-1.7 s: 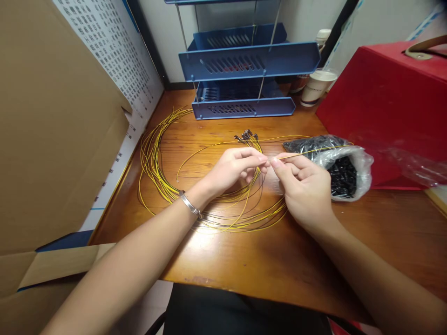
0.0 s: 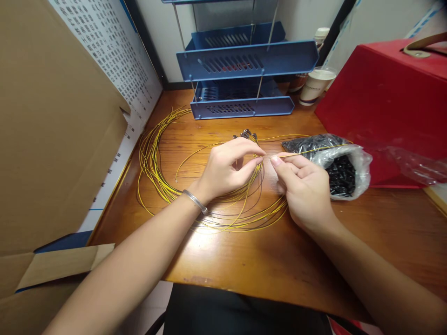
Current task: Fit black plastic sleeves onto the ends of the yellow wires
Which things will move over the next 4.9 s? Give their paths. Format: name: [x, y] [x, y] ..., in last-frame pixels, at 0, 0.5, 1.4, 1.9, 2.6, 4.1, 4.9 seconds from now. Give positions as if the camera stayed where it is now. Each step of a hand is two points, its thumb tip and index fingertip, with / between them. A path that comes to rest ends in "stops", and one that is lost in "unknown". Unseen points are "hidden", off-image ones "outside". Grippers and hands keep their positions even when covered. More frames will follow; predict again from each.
left hand: [264, 159]/[266, 159] [261, 159]/[264, 161] [266, 163]/[267, 161] [268, 163]/[267, 165] [268, 161]/[257, 167] [267, 161]/[262, 167] [270, 160]/[261, 168]

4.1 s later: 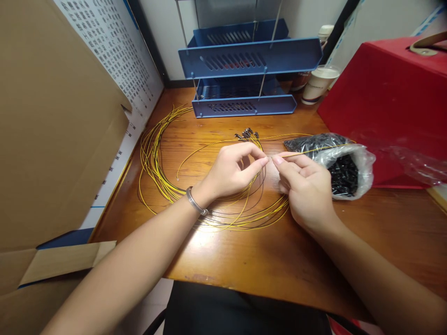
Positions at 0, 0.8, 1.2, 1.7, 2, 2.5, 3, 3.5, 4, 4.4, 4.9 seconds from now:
left hand: [270, 160]/[264, 166] [273, 159]/[263, 167] [277, 158]/[261, 168] [275, 155]/[260, 169] [275, 154]/[262, 170] [275, 149]/[255, 178] [274, 160]/[267, 166] [277, 156]/[262, 171] [277, 154]/[261, 174] [273, 152]/[262, 169] [277, 155]/[262, 171]

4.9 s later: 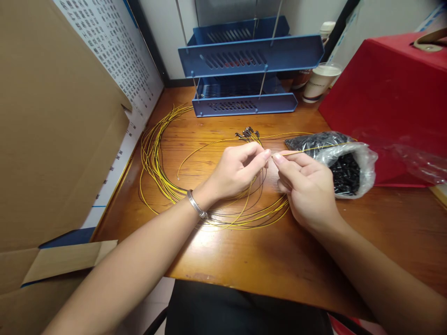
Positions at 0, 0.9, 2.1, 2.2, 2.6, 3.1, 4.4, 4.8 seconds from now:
left hand: [278, 154]/[263, 170] [262, 146]/[245, 161] [274, 154]/[262, 171] [273, 153]/[261, 172] [274, 155]/[264, 166] [276, 155]/[261, 170] [273, 158]/[264, 170] [272, 154]/[259, 175]

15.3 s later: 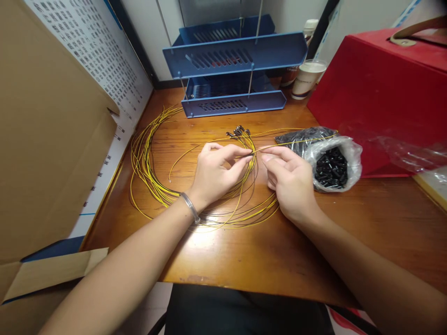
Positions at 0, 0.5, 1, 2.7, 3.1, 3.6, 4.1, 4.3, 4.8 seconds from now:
single yellow wire: [291, 143] [293, 142] [293, 141] [290, 142] [281, 137] [292, 142] [291, 143] [293, 142] [290, 144]
right hand: [260, 156]/[260, 153] [275, 147]/[268, 143] [275, 148]/[271, 144] [220, 224]/[223, 239] [260, 138]/[271, 160] [257, 146]/[261, 153] stops

